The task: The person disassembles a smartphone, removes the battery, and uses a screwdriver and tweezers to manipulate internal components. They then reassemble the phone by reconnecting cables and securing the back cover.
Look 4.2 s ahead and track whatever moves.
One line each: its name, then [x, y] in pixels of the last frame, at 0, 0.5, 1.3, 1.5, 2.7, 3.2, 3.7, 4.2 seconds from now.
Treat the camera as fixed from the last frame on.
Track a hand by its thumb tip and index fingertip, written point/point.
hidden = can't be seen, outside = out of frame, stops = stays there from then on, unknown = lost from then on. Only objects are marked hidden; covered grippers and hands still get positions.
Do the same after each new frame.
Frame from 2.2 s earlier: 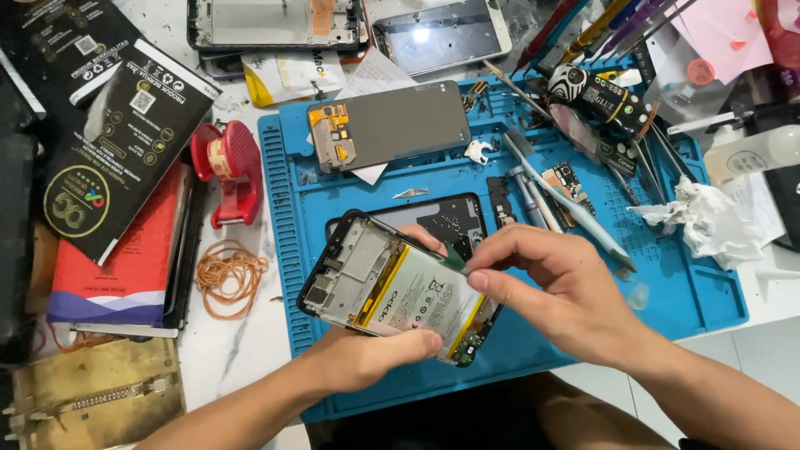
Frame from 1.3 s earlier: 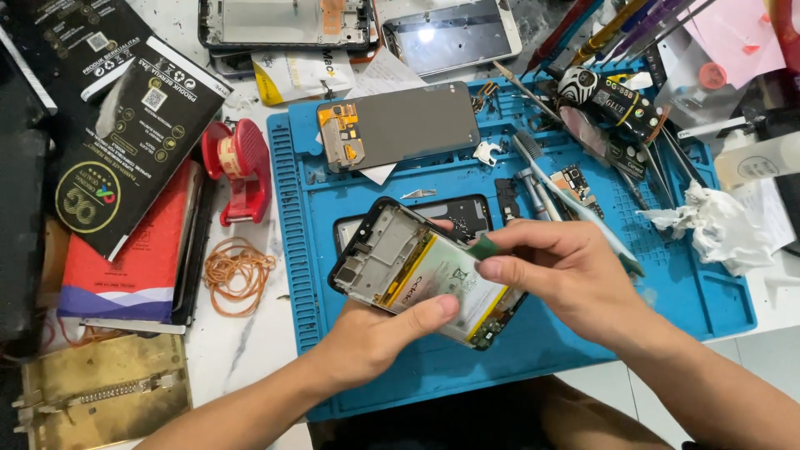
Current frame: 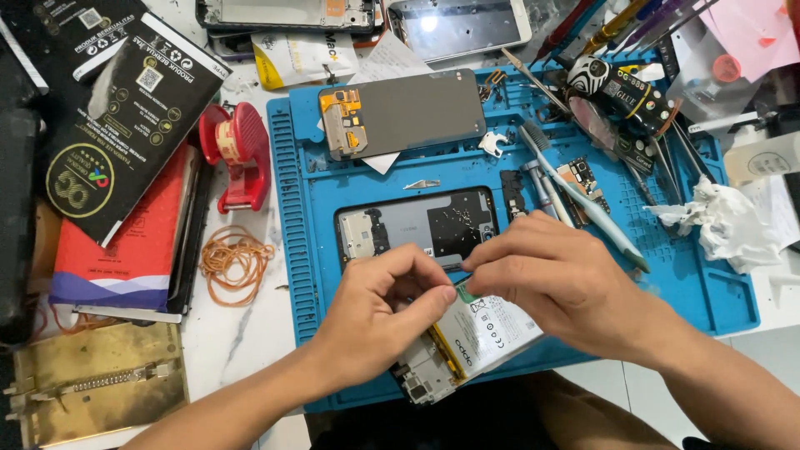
open phone chassis with Oppo battery: [475, 333] [476, 328] [479, 324] [478, 318] [462, 302] [462, 296] [458, 299] [453, 302]
left hand: [452, 291]/[447, 296] [450, 289]/[445, 297] [456, 304]/[450, 303] [454, 301]/[454, 294] [441, 288]/[436, 289] [458, 297]/[453, 279] [448, 283]/[447, 273] [436, 278]/[430, 277]
right hand: [493, 273]/[473, 285] [491, 286]/[473, 290] [496, 293]/[482, 303] [500, 306]/[479, 301] [471, 286]/[464, 284] [473, 283]/[473, 286] [465, 283]/[466, 276] [462, 280]/[453, 282]

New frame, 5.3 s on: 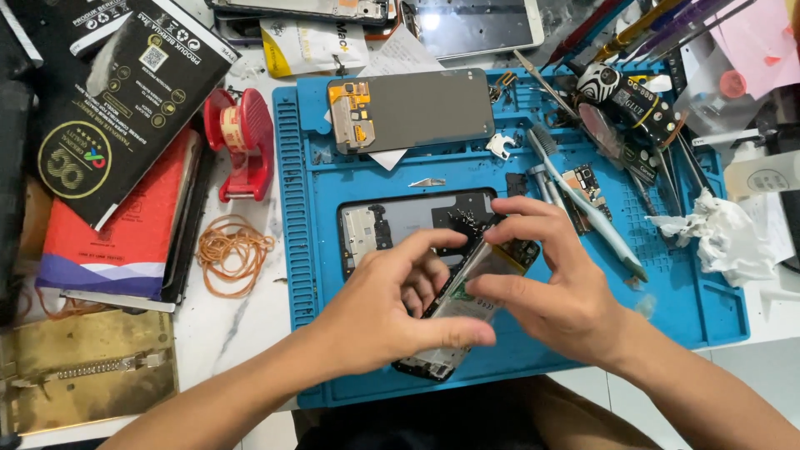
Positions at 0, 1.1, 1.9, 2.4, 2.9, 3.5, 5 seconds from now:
open phone chassis with Oppo battery: [465, 304] [459, 303] [444, 321] [436, 300] [452, 284] [449, 251] [469, 278]
left hand: [484, 335]/[469, 244] [455, 325]/[487, 243] [470, 349]/[469, 222] [426, 289]/[437, 180] [456, 278]/[438, 176] [456, 246]/[399, 194] [474, 235]/[476, 211]
right hand: [482, 284]/[473, 285] [476, 321]/[461, 302] [464, 342]/[450, 323] [465, 326]/[465, 289] [448, 314]/[477, 325] [484, 292]/[489, 290] [574, 229]/[564, 212]

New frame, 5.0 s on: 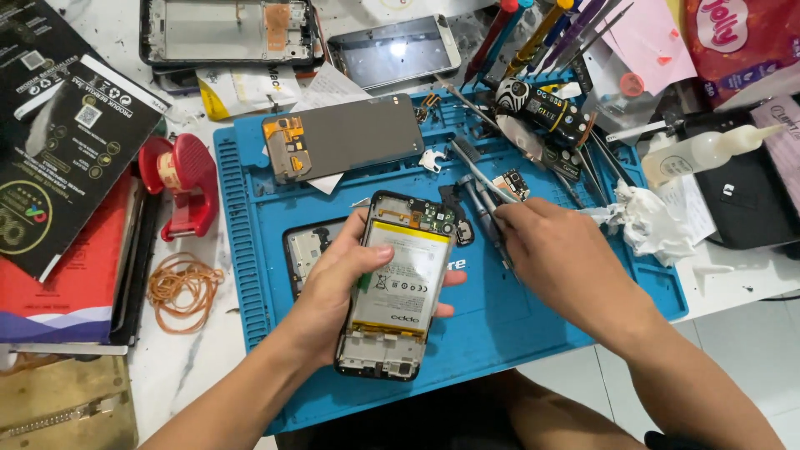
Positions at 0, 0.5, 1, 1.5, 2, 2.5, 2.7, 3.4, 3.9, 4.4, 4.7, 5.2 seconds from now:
open phone chassis with Oppo battery: [398, 285] [407, 291] [407, 299] [407, 297] [403, 304] [405, 320] [403, 318] [381, 350] [377, 348] [368, 359] [369, 358] [373, 355]
double-ended metal spatula: [545, 165] [545, 165] [545, 165] [552, 169] [668, 158] [573, 270] [559, 276] [518, 229] [458, 193] [421, 182] [411, 176] [525, 271]
left hand: [394, 245]/[401, 223] [386, 228]/[396, 238] [386, 234]/[410, 233] [380, 232]/[404, 232] [379, 231]/[430, 229] [398, 249]/[405, 274] [396, 248]/[408, 272] [402, 257]/[460, 286] [388, 243]/[458, 264] [392, 271]/[462, 294] [396, 277]/[462, 283] [378, 228]/[466, 285]
right hand: [506, 230]/[497, 215] [607, 167]/[607, 162] [576, 188]/[580, 192] [617, 213]/[598, 215] [693, 134]/[653, 149] [461, 275]/[465, 281] [455, 277]/[456, 281] [423, 279]/[434, 287] [421, 269]/[412, 264] [406, 273]/[404, 265] [406, 270]/[403, 259] [433, 297]/[431, 301]

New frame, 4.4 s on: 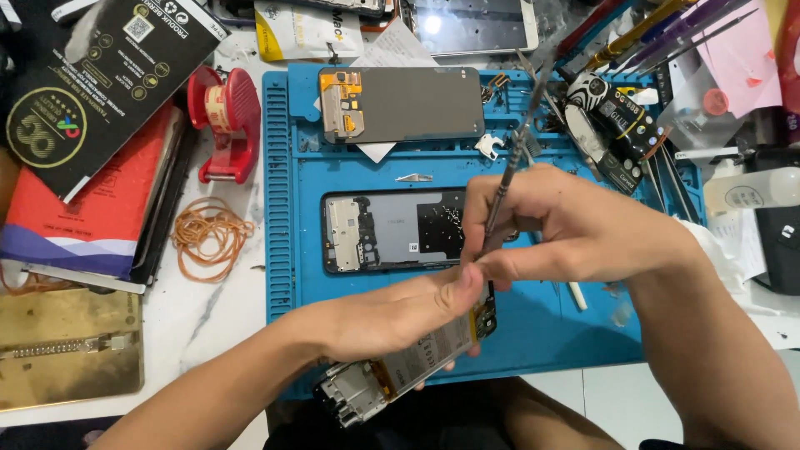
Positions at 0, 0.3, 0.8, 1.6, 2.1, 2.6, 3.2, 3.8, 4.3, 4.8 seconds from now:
open phone chassis with Oppo battery: [412, 352] [413, 352] [416, 349] [404, 350] [415, 343] [420, 311] [454, 326] stops
double-ended metal spatula: [510, 172] [498, 164] [622, 296] [507, 201] [498, 207] [572, 230] [531, 179] [525, 198] [519, 188] [499, 195]
left hand: [471, 267]/[511, 298] [475, 275]/[512, 287] [451, 216]/[519, 291] [438, 219]/[472, 338] [421, 203]/[498, 274] [405, 184]/[501, 215] [463, 282]/[473, 276] [467, 282]/[469, 281] [454, 272]/[476, 271] [461, 275]/[475, 272]
right hand: [479, 271]/[471, 260] [474, 267]/[470, 254] [506, 303]/[504, 307] [453, 291]/[463, 281] [462, 268]/[453, 253] [545, 257]/[538, 231] [481, 268]/[535, 259] [479, 264]/[534, 273] [477, 272]/[529, 264] [455, 290]/[522, 267]

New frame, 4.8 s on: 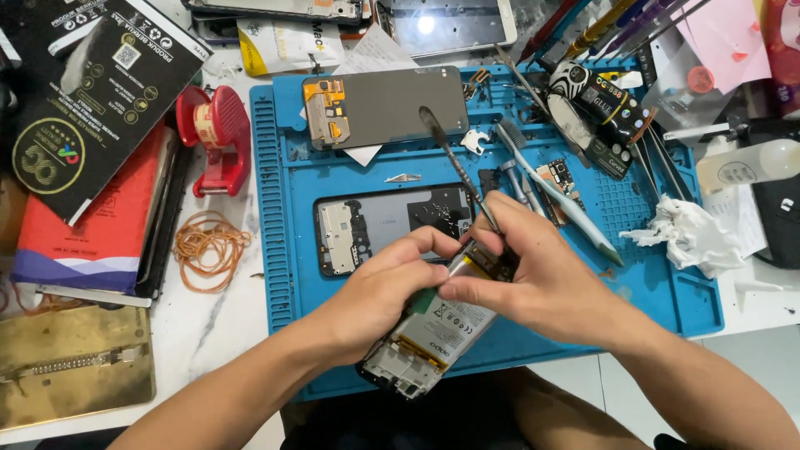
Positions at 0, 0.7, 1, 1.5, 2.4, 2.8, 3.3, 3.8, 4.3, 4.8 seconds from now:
open phone chassis with Oppo battery: [438, 318] [448, 314] [450, 301] [456, 295] [456, 283] [452, 279] [452, 279] [453, 275] [456, 280] [453, 282]
double-ended metal spatula: [470, 188] [542, 160] [533, 257] [455, 256] [448, 261] [449, 264] [444, 264] [442, 253] [446, 261] [448, 247]
left hand: [446, 269]/[461, 265] [468, 316]/[467, 252] [452, 270]/[478, 227] [438, 261]/[467, 206] [440, 272]/[446, 204] [439, 270]/[445, 199] [437, 272]/[444, 198] [434, 269]/[444, 195] [441, 270]/[458, 204] [437, 267]/[451, 207]
right hand: [440, 284]/[504, 257] [524, 225]/[542, 249] [522, 269]/[500, 240] [514, 277]/[487, 248] [473, 276]/[456, 255] [468, 287]/[456, 262] [472, 278]/[454, 259] [506, 270]/[471, 253] [508, 283]/[471, 262] [508, 276]/[472, 250]

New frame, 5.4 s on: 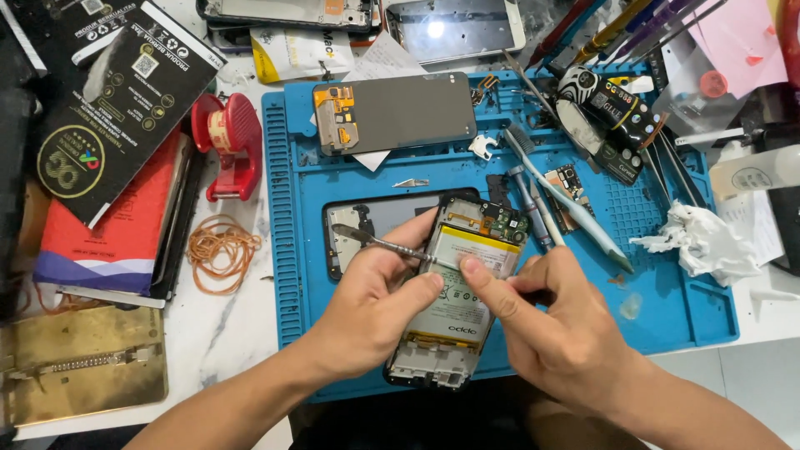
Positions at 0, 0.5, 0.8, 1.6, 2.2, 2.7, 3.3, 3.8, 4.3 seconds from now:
open phone chassis with Oppo battery: [458, 290] [456, 292] [462, 293] [455, 288] [471, 312] [488, 342] [492, 347] [467, 312] [418, 288]
double-ended metal spatula: [450, 266] [448, 271] [479, 251] [623, 163] [640, 162] stops
crumpled white tissue: [705, 240] [705, 240] [705, 240] [705, 240] [705, 240] [705, 240] [705, 240] [705, 240] [775, 217]
left hand: [447, 271]/[467, 213] [450, 271]/[470, 211] [450, 261]/[468, 222] [436, 237]/[466, 225] [459, 260]/[487, 258] [462, 289]/[468, 313] [460, 316]/[480, 299] [423, 262]/[450, 240] [394, 224]/[426, 207]
right hand: [508, 295]/[475, 268] [502, 303]/[470, 272] [541, 285]/[512, 251] [652, 193]/[654, 179] [507, 321]/[520, 225] [529, 319]/[506, 286] [530, 325]/[506, 290] [642, 228]/[651, 202] [799, 224]/outside

